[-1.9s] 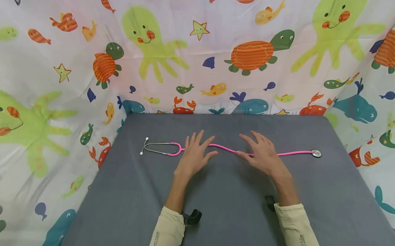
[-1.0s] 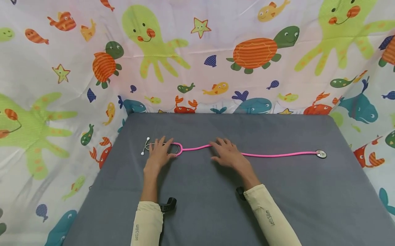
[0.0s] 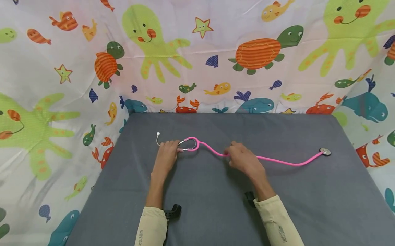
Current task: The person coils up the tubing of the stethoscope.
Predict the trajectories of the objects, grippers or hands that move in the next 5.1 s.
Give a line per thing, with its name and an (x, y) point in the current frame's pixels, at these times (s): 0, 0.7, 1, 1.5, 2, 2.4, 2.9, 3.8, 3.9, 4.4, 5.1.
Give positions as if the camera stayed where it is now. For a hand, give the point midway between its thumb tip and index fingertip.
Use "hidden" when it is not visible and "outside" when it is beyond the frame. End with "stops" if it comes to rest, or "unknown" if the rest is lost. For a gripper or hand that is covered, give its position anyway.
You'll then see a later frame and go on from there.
pink stethoscope: (227, 155) (226, 154) (226, 153) (225, 152) (227, 152) (228, 148) (226, 138) (224, 141) (223, 145) (226, 147) (231, 149)
left hand: (183, 147) (209, 153) (212, 159) (220, 154) (222, 152) (221, 147) (218, 136) (218, 139) (221, 143) (225, 144) (227, 148)
right hand: (228, 156) (217, 158) (217, 150) (219, 145) (222, 145) (235, 137) (233, 145) (222, 153) (224, 148) (226, 142) (229, 140)

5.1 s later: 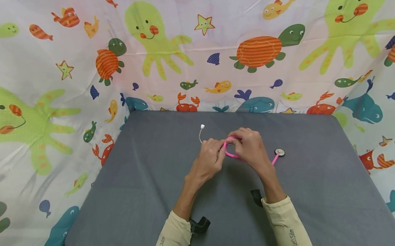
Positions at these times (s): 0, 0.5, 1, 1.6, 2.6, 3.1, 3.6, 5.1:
pink stethoscope: (231, 148) (232, 150) (234, 148) (227, 134) (228, 139) (237, 150) (241, 152) (226, 137)
left hand: (227, 147) (227, 151) (226, 145) (222, 133) (226, 143) (233, 156) (234, 158) (223, 142)
right hand: (229, 139) (233, 140) (237, 137) (224, 150) (237, 142) (238, 139) (241, 141) (231, 152)

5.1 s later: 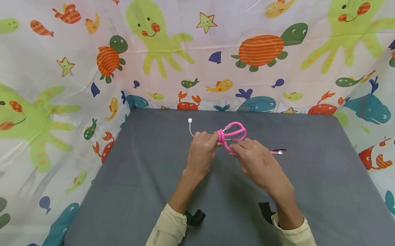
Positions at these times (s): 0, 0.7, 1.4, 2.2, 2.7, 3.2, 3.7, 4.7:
pink stethoscope: (226, 137) (241, 158) (231, 143) (222, 136) (227, 145) (230, 151) (232, 150) (226, 142)
left hand: (223, 141) (234, 166) (228, 149) (223, 142) (227, 151) (228, 157) (230, 155) (224, 145)
right hand: (232, 152) (246, 146) (237, 151) (234, 164) (242, 148) (237, 148) (241, 149) (259, 137)

